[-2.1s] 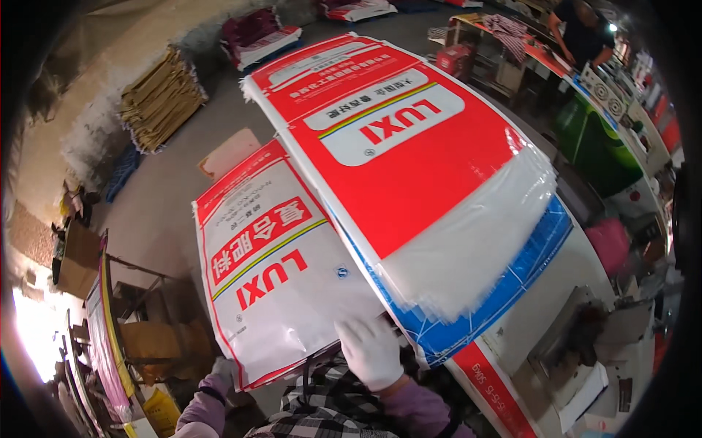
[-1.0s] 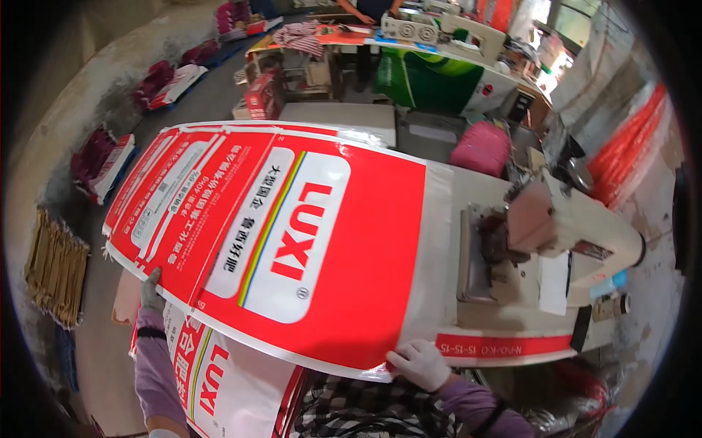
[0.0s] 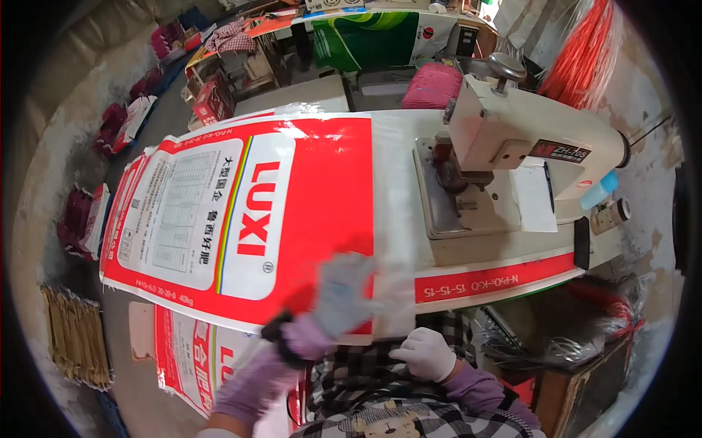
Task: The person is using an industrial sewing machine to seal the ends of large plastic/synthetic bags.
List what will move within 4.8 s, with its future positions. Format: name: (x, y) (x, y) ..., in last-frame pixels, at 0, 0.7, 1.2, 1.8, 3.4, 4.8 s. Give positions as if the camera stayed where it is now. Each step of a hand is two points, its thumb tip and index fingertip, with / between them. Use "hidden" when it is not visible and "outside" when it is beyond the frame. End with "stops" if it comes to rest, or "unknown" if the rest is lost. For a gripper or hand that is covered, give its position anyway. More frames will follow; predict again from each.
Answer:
red and white LUXI woven bag: (247, 219) (246, 226) (243, 226) (237, 230) (312, 239) (317, 219)
left hand: (357, 276)/(353, 260) (354, 270)/(355, 271) (342, 280)/(342, 277) (334, 286)/(329, 289) (304, 123)/(306, 118) (397, 331)/(393, 334)
right hand: (407, 352)/(395, 352) (402, 285)/(405, 285) (344, 310)/(350, 302) (354, 288)/(338, 296) (428, 322)/(432, 302) (420, 290)/(407, 279)

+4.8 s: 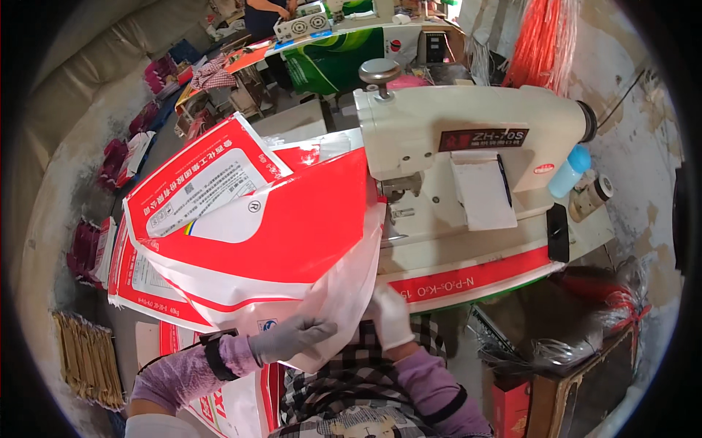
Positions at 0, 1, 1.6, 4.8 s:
red and white LUXI woven bag: (263, 235) (270, 205) (298, 199) (160, 369)
left hand: (333, 331)/(335, 334) (374, 288)/(367, 280) (318, 282)/(316, 278) (267, 373)/(255, 362)
right hand: (364, 295)/(353, 285) (379, 243)/(384, 234) (369, 291)/(390, 257) (306, 349)/(299, 333)

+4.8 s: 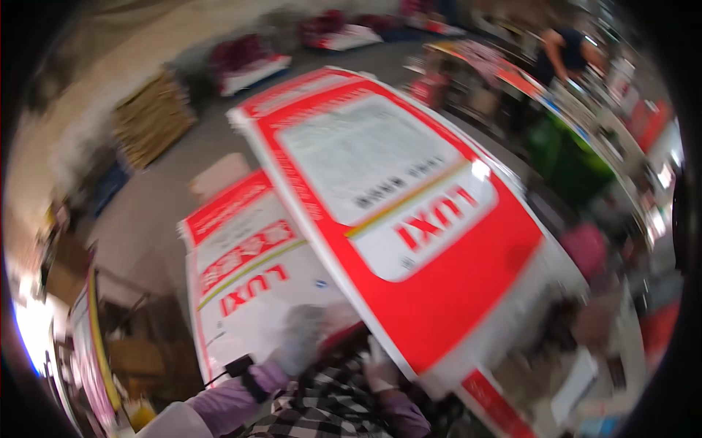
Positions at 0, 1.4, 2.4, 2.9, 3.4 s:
red and white LUXI woven bag: (406, 214) (404, 203) (405, 207) (376, 231) (379, 236)
left hand: (317, 342)/(320, 326) (435, 342)/(443, 341) (426, 330)/(412, 329) (273, 376)/(279, 368) (274, 352)/(258, 342)
right hand: (361, 351)/(370, 334) (447, 332)/(442, 334) (399, 362)/(401, 343) (495, 305)/(498, 300) (499, 326)/(504, 320)

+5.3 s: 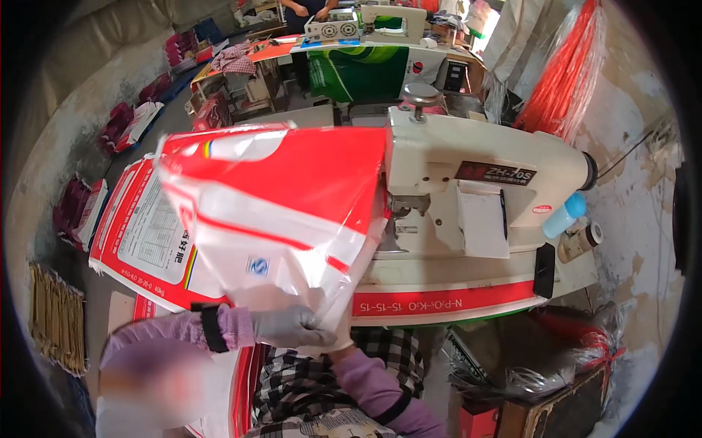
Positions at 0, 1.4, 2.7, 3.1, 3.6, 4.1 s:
red and white LUXI woven bag: (285, 219) (285, 212) (278, 198) (260, 249) (216, 234) (228, 242)
left hand: (315, 337)/(317, 335) (332, 343)/(330, 336) (124, 88)/(118, 68) (229, 295)/(221, 255) (305, 224)/(313, 204) (361, 350)/(370, 329)
right hand: (323, 300)/(328, 284) (361, 274)/(369, 261) (339, 324)/(342, 305) (336, 356)/(332, 348) (330, 354)/(327, 354) (360, 365)/(365, 360)

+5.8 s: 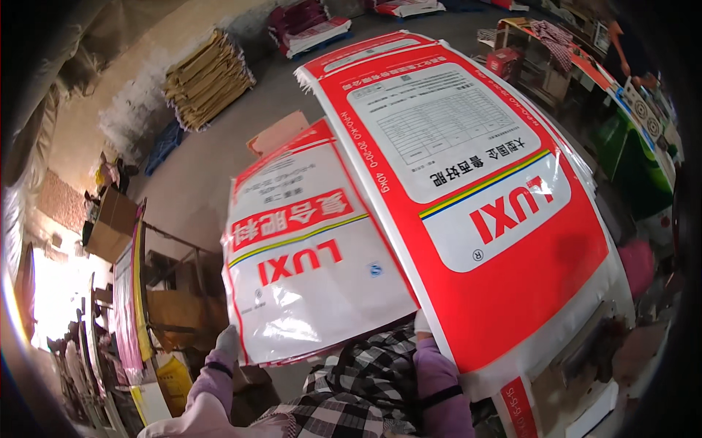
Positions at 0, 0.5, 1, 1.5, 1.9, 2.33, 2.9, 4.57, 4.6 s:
red and white LUXI woven bag: (307, 252) (289, 247) (289, 247) (288, 254) (283, 254) (303, 245) (294, 245) (206, 244) (196, 246)
left hand: (231, 335)/(233, 334) (403, 317)/(410, 301) (257, 303)/(258, 299) (240, 329)/(240, 336) (245, 323)/(250, 327) (242, 221)/(238, 218) (246, 291)/(250, 294) (150, 60)/(158, 34) (143, 53)/(148, 30)
right hand: (413, 302)/(423, 288) (403, 337)/(415, 319) (401, 345)/(389, 322) (399, 303)/(408, 280) (402, 292)/(396, 280) (420, 306)/(417, 296) (439, 294)/(444, 289) (322, 265)/(318, 232) (324, 264)/(320, 232)

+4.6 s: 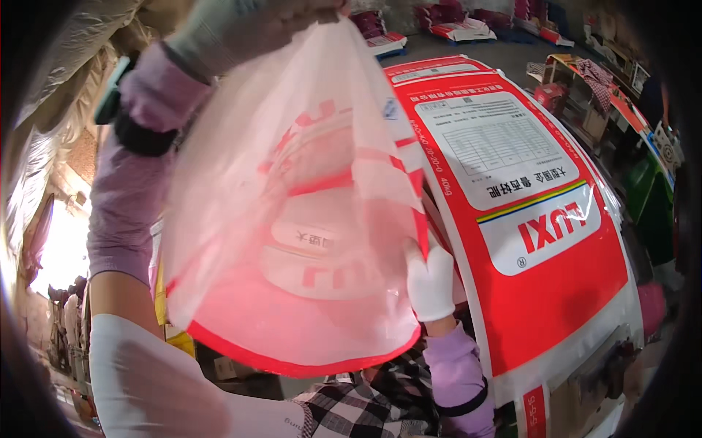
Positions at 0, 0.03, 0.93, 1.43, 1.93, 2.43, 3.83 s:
red and white LUXI woven bag: (302, 208) (293, 207) (346, 252) (370, 248) (369, 249) (390, 247) (390, 247)
left hand: (321, 22)/(335, 4) (327, 13)/outside (268, 301)/(273, 307) (288, 311)/(292, 315) (280, 306)/(287, 309) (430, 341)/(444, 318) (563, 322)/(556, 328)
right hand: (407, 248)/(409, 218) (411, 247)/(412, 217) (432, 279)/(441, 278) (472, 330)/(477, 325) (462, 334)/(466, 329) (425, 348)/(426, 340) (532, 376)/(526, 382)

